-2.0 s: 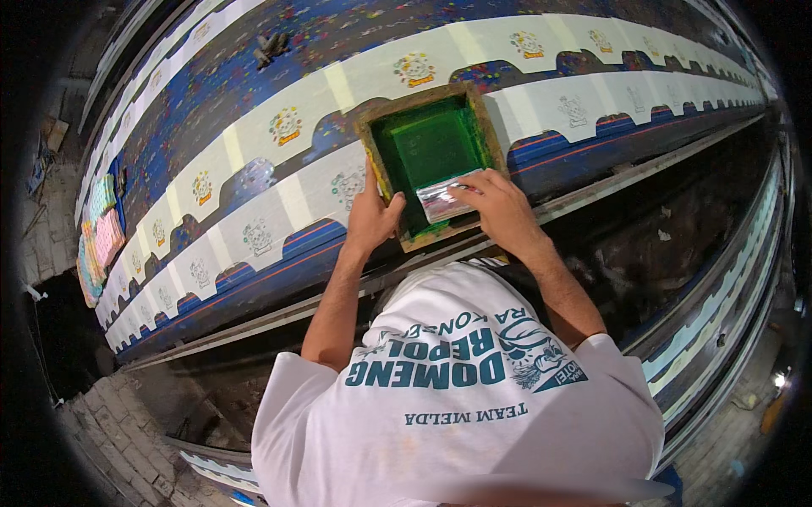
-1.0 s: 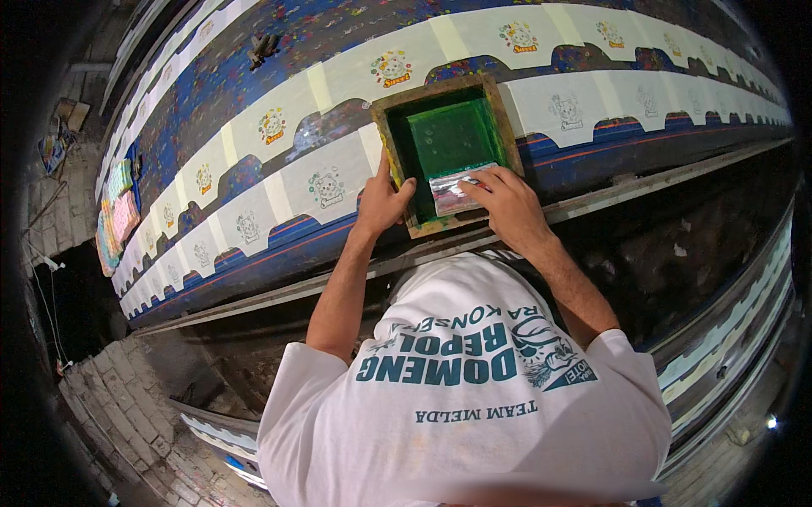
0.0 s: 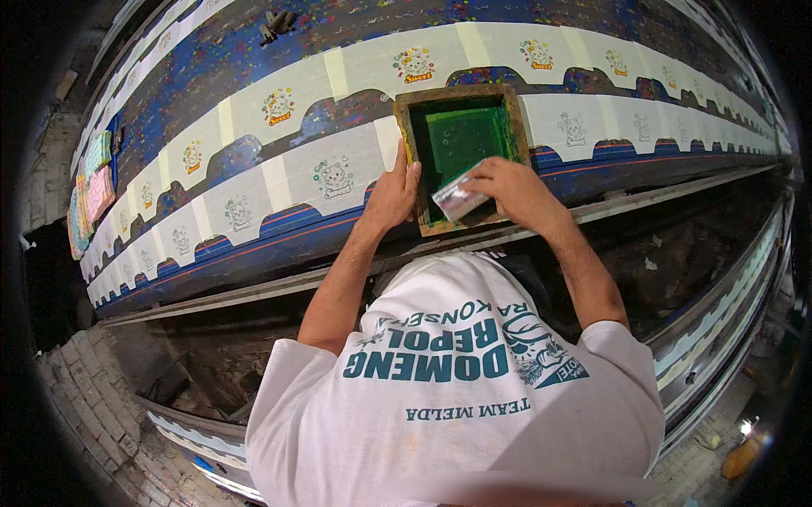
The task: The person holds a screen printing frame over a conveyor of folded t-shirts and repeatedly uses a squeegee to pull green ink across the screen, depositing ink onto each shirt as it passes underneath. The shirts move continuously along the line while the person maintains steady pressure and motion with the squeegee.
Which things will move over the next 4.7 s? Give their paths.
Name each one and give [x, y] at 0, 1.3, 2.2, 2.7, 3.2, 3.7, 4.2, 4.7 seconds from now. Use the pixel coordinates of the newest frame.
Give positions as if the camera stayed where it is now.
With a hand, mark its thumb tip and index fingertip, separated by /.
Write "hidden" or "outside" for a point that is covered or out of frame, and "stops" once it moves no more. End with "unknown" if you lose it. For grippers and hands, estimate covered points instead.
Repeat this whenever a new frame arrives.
wooden screen printing frame: [463, 157] [467, 158] [553, 141] [555, 140] [563, 141] stops
small metal squeegee: [466, 191] [481, 195] [581, 173] [581, 172] [578, 170] [574, 145] [570, 109] [580, 169]
left hand: [418, 165]/[397, 146] [429, 186]/[394, 145] [527, 161]/[500, 119] [530, 161]/[504, 117] [537, 158]/[508, 112] stops
right hand: [494, 189]/[466, 184] [510, 208]/[488, 188] [599, 183]/[584, 167] [595, 184]/[584, 163] [595, 174]/[581, 161] [596, 154]/[579, 139] [593, 117]/[573, 102] [604, 180]/[587, 163]

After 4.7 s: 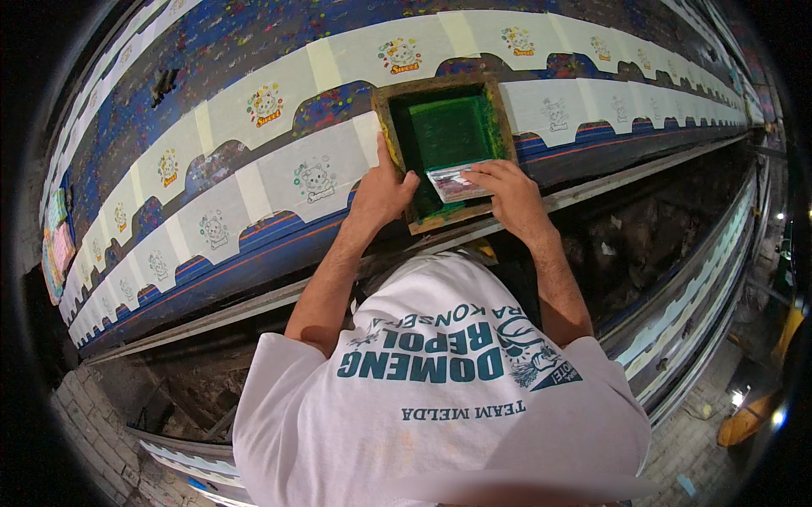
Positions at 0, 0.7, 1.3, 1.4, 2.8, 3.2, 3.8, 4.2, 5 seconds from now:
wooden screen printing frame: [447, 150] [520, 127] [532, 128] [532, 128] [542, 127] [541, 128] [563, 122] [596, 118] [599, 118]
small metal squeegee: [461, 181] [542, 158] [556, 152] [554, 150] [551, 104] [558, 143] [585, 152] [619, 144] [616, 139]
left hand: [411, 174]/[373, 132] [495, 152]/[456, 110] [510, 150]/[483, 112] [509, 150]/[482, 112] [513, 146]/[483, 103] [513, 148]/[481, 107] [544, 143]/[511, 102] [584, 133]/[556, 96] [587, 130]/[563, 93]
right hand: [494, 189]/[468, 173] [562, 167]/[548, 151] [574, 165]/[562, 148] [573, 165]/[562, 147] [576, 111]/[555, 97] [582, 149]/[563, 134] [602, 161]/[590, 147] [631, 153]/[623, 139] [629, 153]/[620, 137]

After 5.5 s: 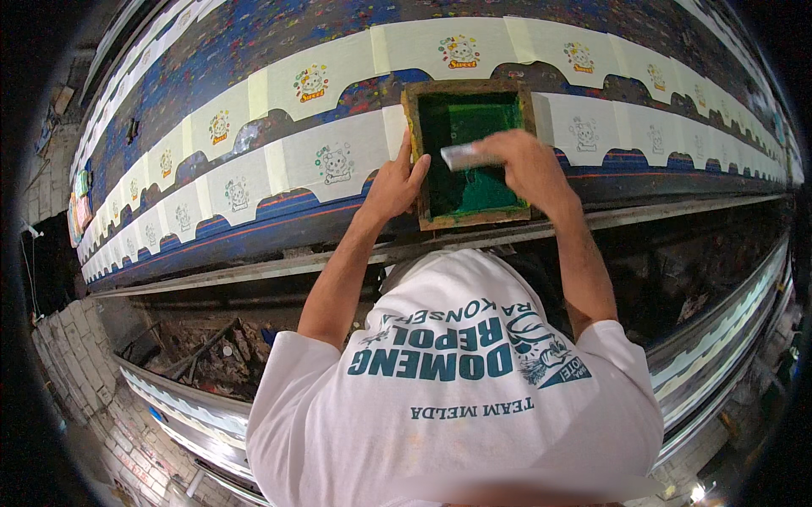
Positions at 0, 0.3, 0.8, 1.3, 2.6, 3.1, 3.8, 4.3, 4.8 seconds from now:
wooden screen printing frame: [469, 153] [470, 153] [472, 155] [473, 155] [560, 144] [560, 144] [565, 146] stops
small metal squeegee: [473, 155] [468, 127] [475, 148] [480, 179] [581, 180] [580, 181] [576, 123] [582, 148] [585, 171]
left hand: [427, 158]/[400, 127] [428, 157]/[402, 127] [430, 158]/[405, 133] [435, 160]/[405, 132] [529, 160]/[507, 114] [529, 162]/[508, 116] [537, 162]/[509, 116] stops
right hand: [503, 160]/[477, 144] [500, 138]/[474, 121] [507, 154]/[481, 139] [513, 187]/[488, 169] [596, 195]/[585, 174] [595, 194]/[583, 174] [596, 134]/[580, 117] [605, 160]/[589, 141] [609, 179]/[591, 162]

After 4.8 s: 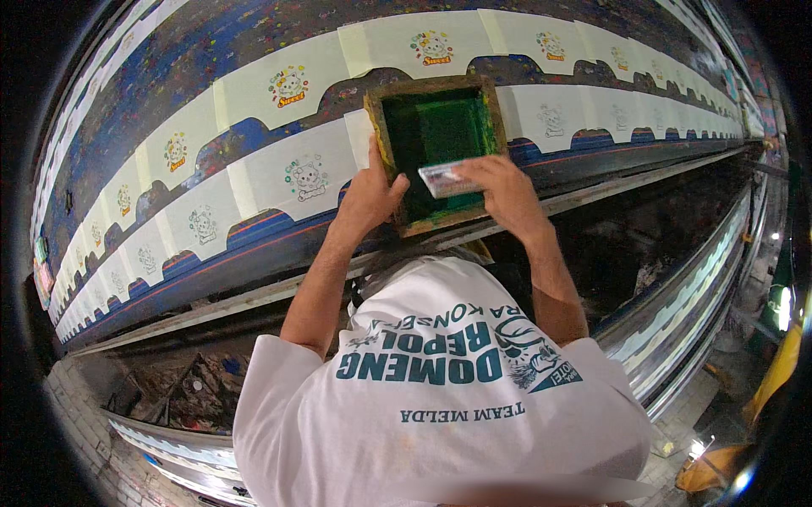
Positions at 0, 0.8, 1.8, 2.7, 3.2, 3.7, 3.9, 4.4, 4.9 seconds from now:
wooden screen printing frame: [436, 152] [518, 131] [530, 131] [540, 133] [542, 134] [548, 128] [579, 125] [594, 124] [594, 125]
small metal squeegee: [452, 177] [542, 167] [553, 167] [552, 148] [552, 142] [569, 163] [600, 156] [618, 153] [618, 154]
left hand: [401, 178]/[363, 135] [489, 153]/[457, 110] [501, 149]/[474, 106] [510, 149]/[482, 106] [511, 151]/[483, 107] [525, 150]/[494, 106] [559, 144]/[534, 102] [580, 139]/[560, 99] [579, 139]/[561, 101]
right hand: [485, 181]/[457, 167] [557, 180]/[545, 160] [571, 170]/[554, 157] [575, 153]/[557, 138] [579, 151]/[558, 135] [586, 176]/[575, 156] [614, 166]/[604, 150] [628, 164]/[621, 148] [628, 164]/[621, 148]

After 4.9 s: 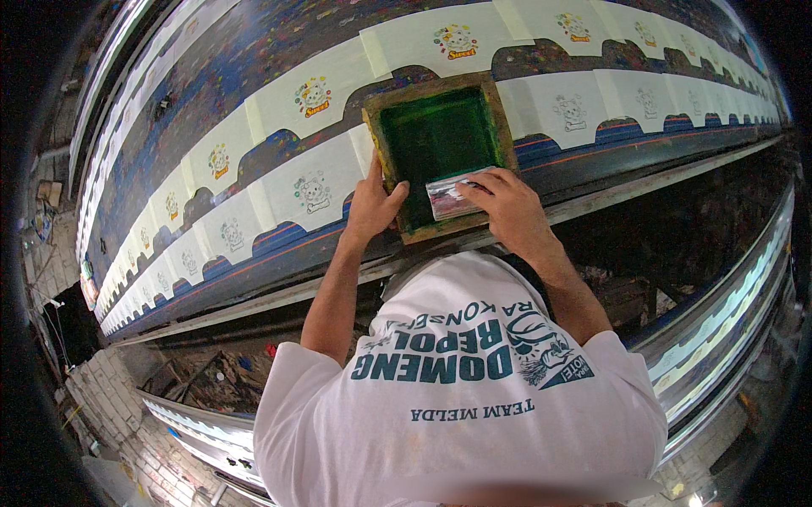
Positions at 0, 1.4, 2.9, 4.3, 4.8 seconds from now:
wooden screen printing frame: [441, 155] [449, 155] [536, 130] [555, 128] [560, 127]
small metal squeegee: [459, 195] [460, 192] [557, 165] [564, 103] [580, 163]
left hand: [404, 185]/[376, 142] [408, 171]/[382, 146] [504, 157]/[468, 111] [527, 151]/[491, 109] [531, 151]/[491, 109]
right hand: [489, 205]/[463, 186] [492, 194]/[462, 182] [582, 176]/[562, 158] [591, 111]/[569, 98] [605, 169]/[584, 154]

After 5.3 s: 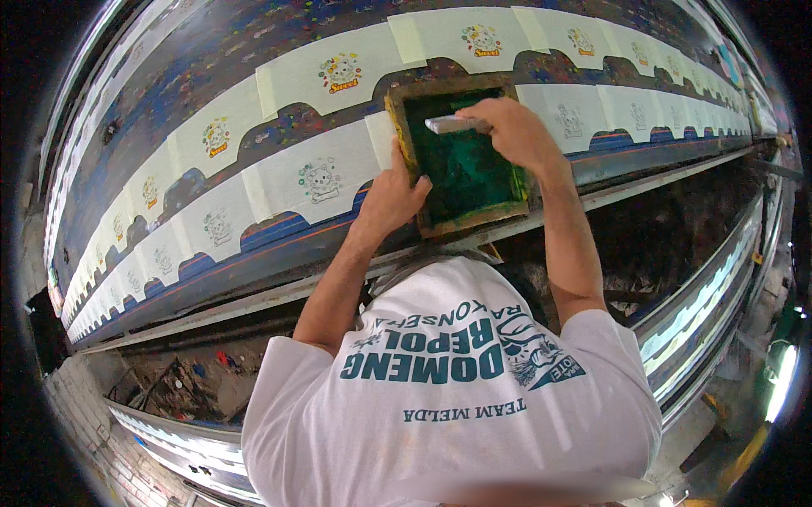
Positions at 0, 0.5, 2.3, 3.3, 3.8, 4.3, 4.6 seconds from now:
wooden screen printing frame: [459, 153] [456, 149] [552, 138] [557, 135] [563, 128] [614, 124] [612, 124]
small metal squeegee: [457, 124] [472, 193] [558, 115] [574, 156] [585, 163] [638, 153] [639, 153]
left hand: [426, 179]/[386, 136] [421, 178]/[383, 133] [526, 156]/[492, 112] [532, 155]/[497, 113] [538, 152]/[510, 105] [599, 141]/[578, 103] [599, 140]/[579, 102]
right hand: [493, 127]/[464, 117] [502, 205]/[477, 185] [582, 120]/[561, 109] [598, 169]/[580, 150] [606, 177]/[592, 157] [650, 165]/[643, 149] [649, 166]/[642, 148]

